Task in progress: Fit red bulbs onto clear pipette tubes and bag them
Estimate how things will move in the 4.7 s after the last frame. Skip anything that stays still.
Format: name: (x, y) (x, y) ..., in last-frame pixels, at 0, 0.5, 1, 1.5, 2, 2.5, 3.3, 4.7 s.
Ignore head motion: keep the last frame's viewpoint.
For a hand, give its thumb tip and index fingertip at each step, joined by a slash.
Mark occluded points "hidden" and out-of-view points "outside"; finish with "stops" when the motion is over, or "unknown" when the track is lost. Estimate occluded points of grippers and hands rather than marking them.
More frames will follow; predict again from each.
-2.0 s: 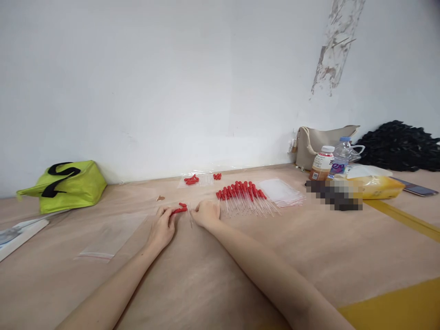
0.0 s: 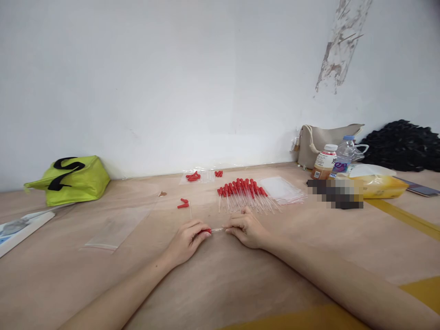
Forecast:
red rubber bulb: (206, 231) (205, 235) (206, 231) (208, 217) (209, 204) (210, 194) stops
clear pipette tube: (219, 229) (218, 233) (216, 232) (227, 203) hidden hidden hidden (217, 204)
red rubber bulb: (183, 206) (183, 206) (183, 206) (183, 206) (182, 210) (174, 208) (188, 215) (203, 231)
clear pipette tube: (190, 212) (190, 212) (190, 212) (190, 212) (190, 212) (200, 209) (214, 206) (215, 229)
left hand: (209, 232)/(212, 233) (211, 236)/(212, 238) (207, 232)/(211, 228) (180, 211)/(183, 204) (183, 211)/(185, 211) (176, 209)/(180, 203) (191, 216)/(195, 211) (210, 233)/(212, 235)
right hand: (228, 229)/(224, 231) (225, 230)/(226, 236) (223, 234)/(224, 239) (229, 192)/(231, 198) (223, 196)/(226, 200) (196, 210)/(198, 204) (214, 207)/(215, 207) (224, 229)/(224, 233)

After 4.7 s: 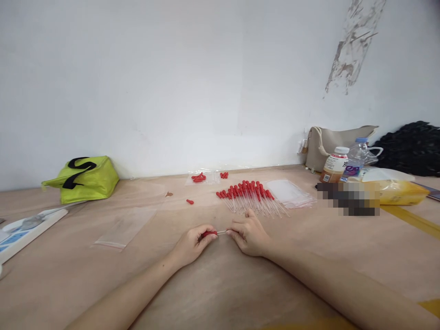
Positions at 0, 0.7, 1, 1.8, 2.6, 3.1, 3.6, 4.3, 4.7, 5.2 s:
red rubber bulb: (210, 233) (209, 231) (221, 187) (221, 194) hidden hidden hidden hidden hidden hidden
clear pipette tube: (222, 232) (219, 230) (231, 198) (226, 205) hidden hidden hidden hidden hidden hidden
red rubber bulb: (190, 202) (190, 202) (190, 202) (190, 201) (191, 206) (192, 210) (203, 219) (207, 220) (207, 221) (210, 224)
clear pipette tube: hidden hidden hidden hidden hidden (234, 185) (228, 218) (239, 210) (228, 216) (222, 224)
left hand: (216, 235)/(218, 237) (212, 234)/(215, 233) (199, 220)/(197, 205) (197, 217)/(195, 203) (191, 211)/(192, 213) (195, 213)/(191, 209) (206, 221)/(208, 221) (209, 223)/(212, 220) (210, 224)/(213, 221) (212, 226)/(216, 224)
right hand: (230, 231)/(230, 235) (229, 233)/(228, 235) (236, 203)/(234, 206) (224, 188)/(224, 188) (217, 180)/(219, 178) (242, 193)/(235, 192) (238, 217)/(237, 220) (239, 205)/(236, 210) (232, 221)/(224, 219) (230, 226)/(224, 229)

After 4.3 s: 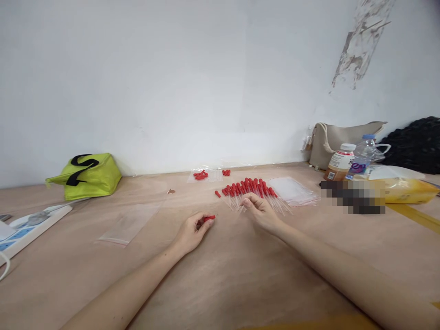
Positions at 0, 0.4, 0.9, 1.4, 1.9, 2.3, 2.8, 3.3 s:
red rubber bulb: (209, 217) (209, 218) (213, 221) (213, 229) (214, 233) (210, 218) (219, 192) (219, 193)
clear pipette tube: (241, 207) (230, 214) (224, 221) (224, 228) (224, 232) (224, 222) (224, 199) (223, 201)
left hand: (212, 221)/(214, 218) (213, 221)/(215, 219) (215, 224)/(219, 221) (219, 230)/(220, 233) (221, 234)/(220, 235) (208, 221)/(208, 209) (201, 218)/(199, 209) (202, 218)/(200, 211)
right hand: (241, 203)/(239, 208) (235, 219)/(227, 217) (232, 224)/(227, 227) (232, 228)/(232, 232) (228, 231)/(231, 237) (233, 223)/(235, 227) (226, 197)/(228, 201) (223, 200)/(229, 204)

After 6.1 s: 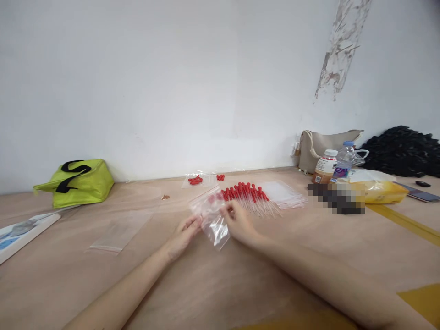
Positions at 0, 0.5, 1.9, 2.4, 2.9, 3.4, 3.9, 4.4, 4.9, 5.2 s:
clear zip bag: (212, 217) (187, 240) (206, 239) (210, 240) (212, 240) (223, 238) stops
pipette with red bulb: hidden (222, 200) (241, 216) (230, 232) (220, 238) (226, 239) stops
pipette with red bulb: hidden hidden hidden hidden hidden hidden hidden (251, 199) (244, 223) (229, 233)
left hand: (200, 215)/(206, 211) (214, 254)/(204, 223) (213, 251)/(217, 229) (216, 251)/(220, 229) (220, 252)/(225, 230) (208, 249)/(216, 238) unknown
right hand: (224, 208)/(225, 211) (220, 201)/(218, 201) (244, 212)/(249, 209) (237, 234)/(235, 231) (230, 238)/(230, 236) (242, 235)/(240, 238) (230, 199)/(230, 190) (249, 197)/(249, 183) (251, 216)/(253, 215) (243, 230)/(240, 230)

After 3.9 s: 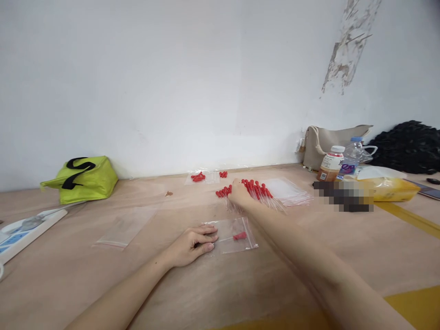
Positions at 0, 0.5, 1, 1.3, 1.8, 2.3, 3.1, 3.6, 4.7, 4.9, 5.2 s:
pipette with red bulb: hidden (255, 196) (248, 219) (232, 230) (228, 231) stops
pipette with red bulb: hidden hidden hidden hidden hidden hidden (259, 212) (244, 226) (229, 232) stops
right hand: (233, 195)/(233, 186) (252, 194)/(253, 180) (255, 213)/(257, 212) (247, 226)/(243, 226) (250, 219)/(251, 221) (252, 192)/(254, 185) (258, 209)/(265, 202) (250, 226)/(250, 222) (249, 191)/(251, 189) (248, 191)/(250, 190) (250, 184)/(252, 188)

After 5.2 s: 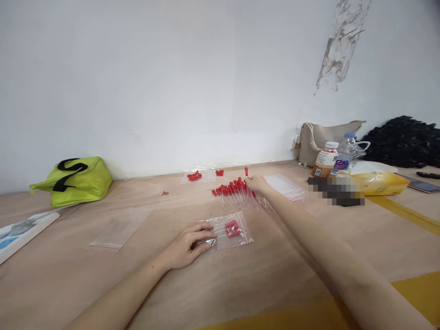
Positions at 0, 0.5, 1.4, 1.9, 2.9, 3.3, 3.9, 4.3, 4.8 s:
pipette with red bulb: (247, 182) (265, 208) (248, 219) (226, 232) stops
pipette with red bulb: hidden hidden hidden hidden (251, 184) (263, 208) (255, 218) (240, 228) (226, 236)
left hand: (209, 244)/(218, 236) (210, 244)/(221, 233) (209, 244)/(220, 230) (210, 243)/(218, 227) (209, 245)/(220, 236) (209, 244)/(221, 237) (209, 244)/(221, 237) (209, 243)/(220, 231) (210, 244)/(219, 229)
right hand: (246, 182)/(247, 186) (264, 207)/(273, 192) (252, 216)/(258, 214) (247, 224)/(241, 221) (249, 169)/(252, 176) (273, 189)/(274, 197) (264, 204)/(267, 211) (247, 228)/(249, 226) (244, 226)/(242, 228)

